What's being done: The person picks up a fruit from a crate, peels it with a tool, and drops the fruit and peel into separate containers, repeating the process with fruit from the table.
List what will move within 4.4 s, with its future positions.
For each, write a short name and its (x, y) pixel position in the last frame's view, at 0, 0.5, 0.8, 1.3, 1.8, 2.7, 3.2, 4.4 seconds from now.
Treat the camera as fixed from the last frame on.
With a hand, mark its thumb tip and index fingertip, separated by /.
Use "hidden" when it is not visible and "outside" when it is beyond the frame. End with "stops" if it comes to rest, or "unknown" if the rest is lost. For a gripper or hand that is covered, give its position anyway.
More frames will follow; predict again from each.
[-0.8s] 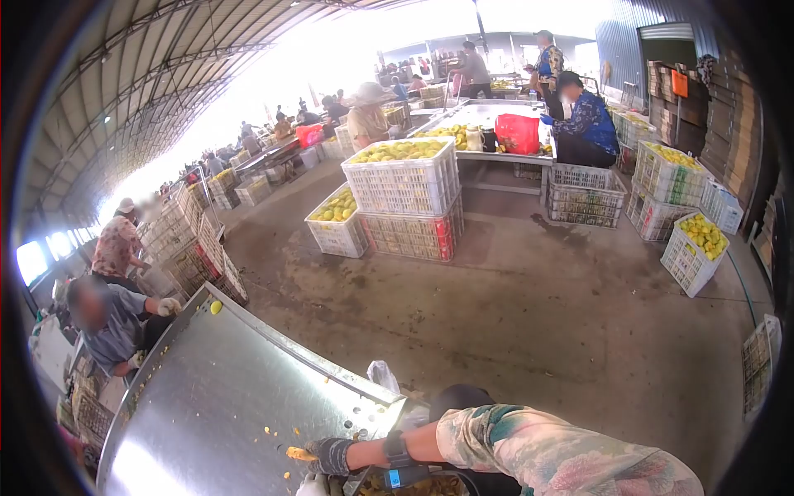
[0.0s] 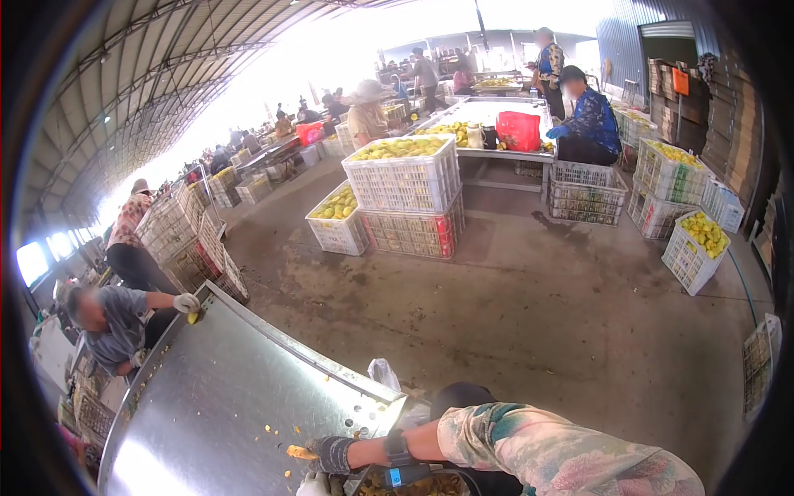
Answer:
peeling tool with orange tip: (301, 453) (301, 452) (301, 453) (301, 452) (302, 452) (301, 452) (301, 452) (307, 436)
right hand: (312, 470)/(309, 455) (313, 469)/(310, 454) (312, 469)/(309, 454) (314, 469)/(307, 455) (313, 468)/(309, 455) (313, 468)/(311, 455) (314, 467)/(310, 455) (329, 460)/(314, 448)

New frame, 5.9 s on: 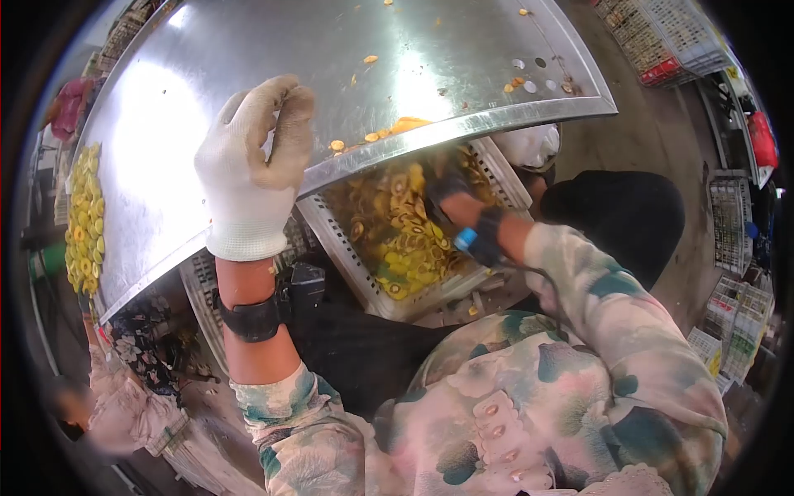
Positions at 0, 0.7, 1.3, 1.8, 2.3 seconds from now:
peeling tool with orange tip: (417, 181) (394, 184) (437, 199) (466, 130) (432, 67)
left hand: (307, 99)/(294, 86) (282, 121)/(271, 113) (303, 143)/(298, 138) (207, 346)/(191, 338) (321, 349)/(309, 354)
right hand: (437, 202)/(435, 183) (409, 218)/(402, 192) (442, 228)/(447, 189) (469, 167)/(458, 121) (440, 77)/(432, 52)

